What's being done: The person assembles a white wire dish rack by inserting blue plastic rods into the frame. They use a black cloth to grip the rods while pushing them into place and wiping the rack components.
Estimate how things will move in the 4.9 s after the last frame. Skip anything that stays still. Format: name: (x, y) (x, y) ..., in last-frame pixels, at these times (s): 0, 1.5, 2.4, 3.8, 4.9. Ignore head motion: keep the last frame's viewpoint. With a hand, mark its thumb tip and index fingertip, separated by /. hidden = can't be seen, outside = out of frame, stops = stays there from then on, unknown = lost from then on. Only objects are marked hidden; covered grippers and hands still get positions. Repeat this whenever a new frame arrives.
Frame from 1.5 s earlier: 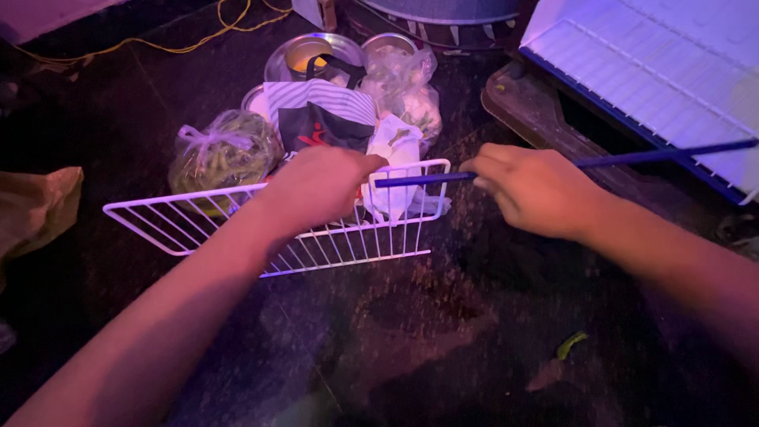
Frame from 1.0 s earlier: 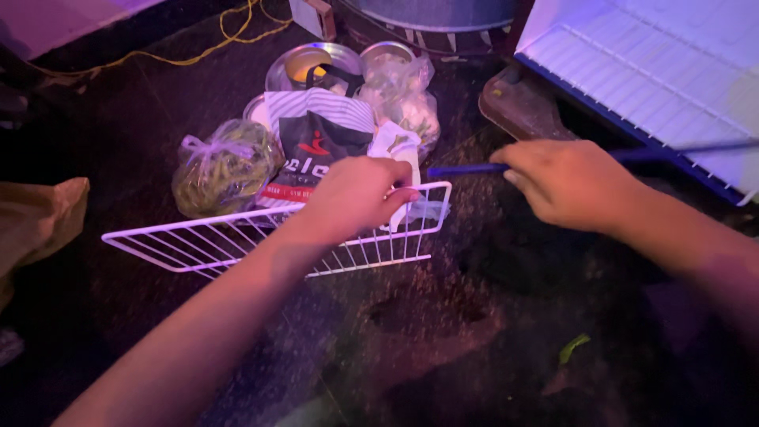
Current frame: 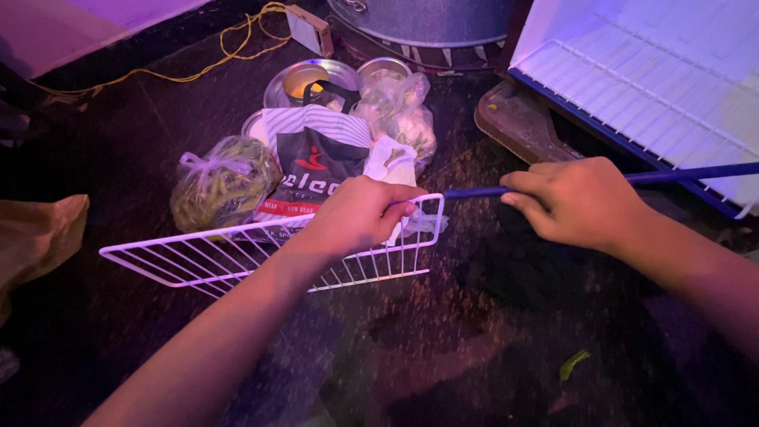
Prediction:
white wire rack: (282, 249) (299, 246) (299, 248) stops
blue plastic rod: (629, 180) (627, 203) (620, 168) (617, 191) (556, 184)
left hand: (412, 210)/(428, 194) (427, 215)/(444, 197) (425, 217)/(448, 201) (425, 221)/(447, 203) (384, 222)/(371, 222)
right hand: (508, 204)/(510, 187) (506, 212)/(505, 205) (535, 207)/(503, 195) (494, 217)/(487, 197) (428, 219)/(438, 208)

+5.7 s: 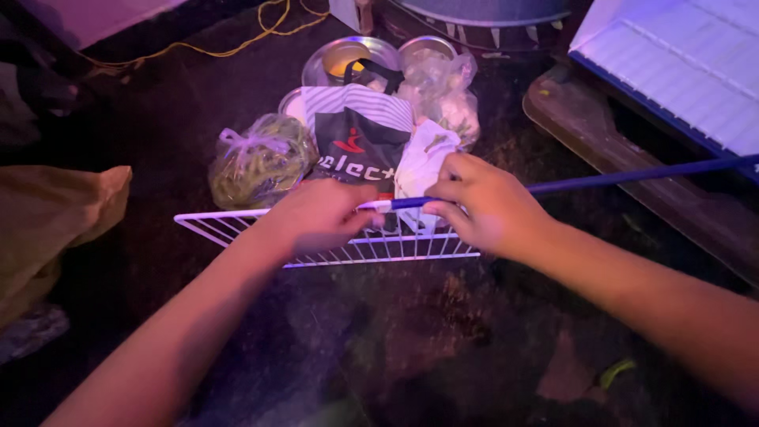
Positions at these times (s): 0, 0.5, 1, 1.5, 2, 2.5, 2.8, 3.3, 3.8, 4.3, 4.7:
white wire rack: (362, 235) (392, 225) (414, 212) (447, 205) (473, 205) (476, 204) (471, 203) (483, 215) (477, 196) (435, 179) (472, 142)
blue plastic rod: (581, 183) (560, 177) (563, 158) (513, 157) (501, 168) (486, 172) (481, 168) (537, 159) (478, 127) (396, 69) (349, 34)
left hand: (375, 223)/(370, 211) (355, 215)/(372, 199) (277, 213)/(274, 217) (317, 210)/(320, 200) (325, 211)/(334, 205) (321, 216)/(329, 195) (331, 198)/(328, 186) (425, 200)/(429, 189) (401, 177)/(407, 183) (330, 148)/(339, 167) (309, 128)/(328, 145)
right hand: (428, 218)/(430, 202) (407, 213)/(413, 198) (431, 194)/(432, 177) (372, 201)/(380, 187) (359, 205)/(350, 189) (344, 205)/(329, 187) (362, 204)/(353, 177) (462, 200)/(462, 182) (648, 78)/(668, 89) (562, 75)/outside (732, 5)/outside

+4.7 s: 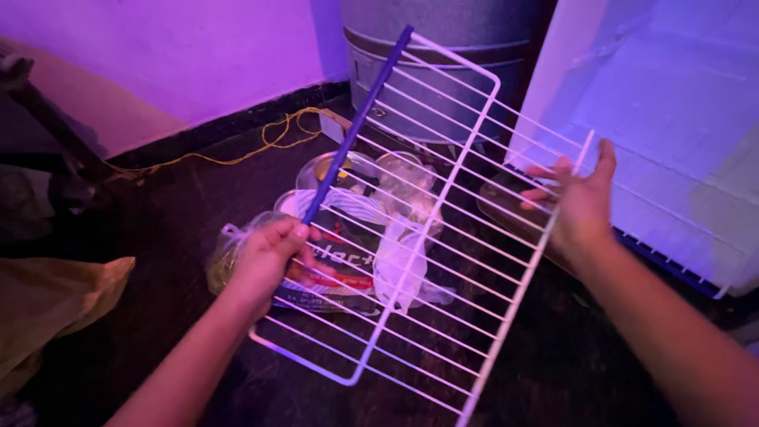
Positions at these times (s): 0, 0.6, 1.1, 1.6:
white wire rack: (421, 237) (466, 242) (460, 258) (465, 266)
blue plastic rod: (334, 170) (369, 193) (362, 238) (364, 253)
left hand: (304, 228)/(317, 240) (352, 270)/(362, 272) (354, 275)/(357, 270) (362, 272)/(369, 276)
right hand: (564, 156)/(588, 142) (610, 121)/(598, 122) (577, 142)/(559, 144) (564, 155)/(547, 157)

